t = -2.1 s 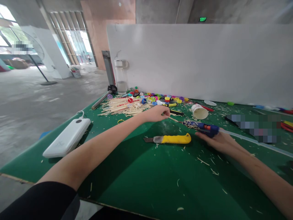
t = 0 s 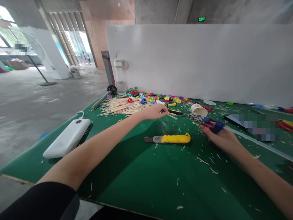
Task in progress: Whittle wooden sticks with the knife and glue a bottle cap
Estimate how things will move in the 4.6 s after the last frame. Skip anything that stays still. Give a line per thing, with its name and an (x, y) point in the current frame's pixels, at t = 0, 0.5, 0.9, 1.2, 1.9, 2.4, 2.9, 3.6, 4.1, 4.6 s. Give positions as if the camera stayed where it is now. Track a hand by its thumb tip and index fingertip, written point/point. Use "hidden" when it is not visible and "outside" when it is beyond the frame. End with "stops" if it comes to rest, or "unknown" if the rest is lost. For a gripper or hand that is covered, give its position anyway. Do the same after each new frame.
wooden stick: (169, 115) (169, 112) (167, 92) (159, 87) (163, 111) (159, 116) (158, 119) (162, 120) stops
blue hot glue gun: (212, 125) (212, 125) (211, 118) (210, 120) stops
yellow utility knife: (168, 139) (168, 139) (168, 139) (168, 139) (168, 139) (167, 137) (177, 135) (178, 129) (176, 130) (176, 129)
left hand: (168, 114)/(166, 117) (167, 111)/(164, 114) (163, 94)/(165, 95) (155, 89)/(157, 92) (160, 116)/(159, 116) (160, 119)/(160, 119) (160, 123)/(160, 123) (161, 124)/(162, 126) stops
right hand: (199, 128)/(203, 133) (214, 128)/(214, 126) (211, 122)/(213, 119) (211, 124)/(208, 118) (174, 138)/(166, 133) (170, 140)/(164, 134) (174, 136)/(176, 135) (177, 132)/(176, 127) (174, 132)/(174, 132) (172, 130)/(176, 132)

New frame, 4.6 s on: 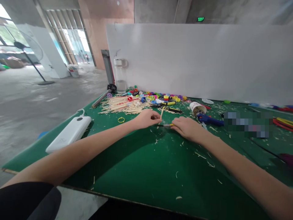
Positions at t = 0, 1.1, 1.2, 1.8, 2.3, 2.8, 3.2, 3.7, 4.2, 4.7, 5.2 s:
right hand: (172, 127)/(175, 129) (169, 129)/(171, 130) (170, 131)/(171, 130) (209, 120)/(211, 122) (180, 133)/(175, 125) (168, 131)/(167, 128) (168, 129)/(168, 128) (166, 127)/(168, 130) (167, 128)/(168, 131) (169, 129)/(168, 129) (169, 128)/(169, 129)

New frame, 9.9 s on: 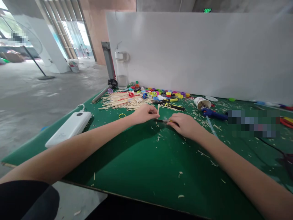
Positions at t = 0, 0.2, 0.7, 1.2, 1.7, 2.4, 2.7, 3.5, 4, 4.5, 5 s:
wooden stick: (158, 112) (165, 115) (159, 114) (158, 113) (159, 112) (159, 105) (157, 111) (157, 101) (155, 102) (158, 110) (161, 115)
yellow utility knife: (172, 122) (172, 122) (173, 124) (173, 122) (172, 122) (173, 124) (177, 125) (177, 124) (186, 113) (185, 111) (183, 111)
left hand: (160, 116)/(157, 119) (161, 118)/(162, 120) (162, 117)/(157, 117) (161, 116)/(155, 117) (161, 116)/(156, 118) (159, 108)/(157, 110) (154, 110)/(154, 113) (159, 99)/(157, 101) (160, 100)/(155, 101) (165, 108)/(160, 112) (168, 109)/(165, 115)
right hand: (168, 123)/(169, 124) (167, 124)/(167, 126) (168, 125)/(168, 126) (169, 124)/(169, 125) (167, 123)/(167, 124) (167, 124)/(168, 126) (172, 124)/(175, 128) (173, 124)/(175, 128) (182, 113)/(184, 118) (179, 112)/(178, 105) (177, 113)/(179, 111)

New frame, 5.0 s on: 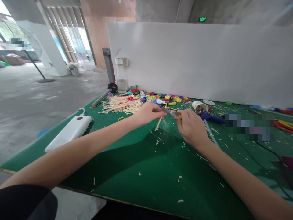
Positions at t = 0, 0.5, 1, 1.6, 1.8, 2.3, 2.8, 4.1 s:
wooden stick: (160, 120) (161, 125) (161, 123) (164, 123) (163, 123) (161, 123) (162, 128) (167, 130)
yellow utility knife: (181, 116) (196, 110) (181, 117) (183, 115) (182, 116) (181, 116) (186, 112) (188, 113)
left hand: (167, 114)/(164, 119) (168, 119)/(165, 123) (168, 117)/(164, 121) (169, 118)/(171, 121) (169, 117)/(169, 122) (167, 114)/(168, 119) (168, 120)/(169, 125) (173, 123)/(174, 127)
right hand: (176, 117)/(177, 115) (187, 109)/(189, 110) (175, 118)/(177, 118) (180, 115)/(179, 115) (178, 117)/(177, 117) (177, 117)/(177, 116) (181, 112)/(181, 114) (184, 113)/(184, 115)

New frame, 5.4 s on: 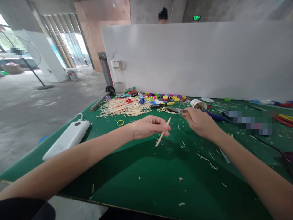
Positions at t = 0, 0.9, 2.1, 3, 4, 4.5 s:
wooden stick: (163, 132) (162, 127) (168, 129) (164, 114) (167, 119) (167, 120)
yellow utility knife: (187, 113) (181, 116) (184, 115) (190, 111) (182, 121) (190, 117)
left hand: (169, 125)/(167, 128) (167, 118)/(168, 121) (173, 121)/(175, 124) (163, 112)/(165, 114) (170, 125)/(168, 123) (170, 126)/(167, 125)
right hand: (182, 113)/(183, 115) (177, 118)/(177, 117) (180, 111)/(180, 115) (185, 107)/(184, 110) (169, 121)/(172, 118) (178, 113)/(173, 116)

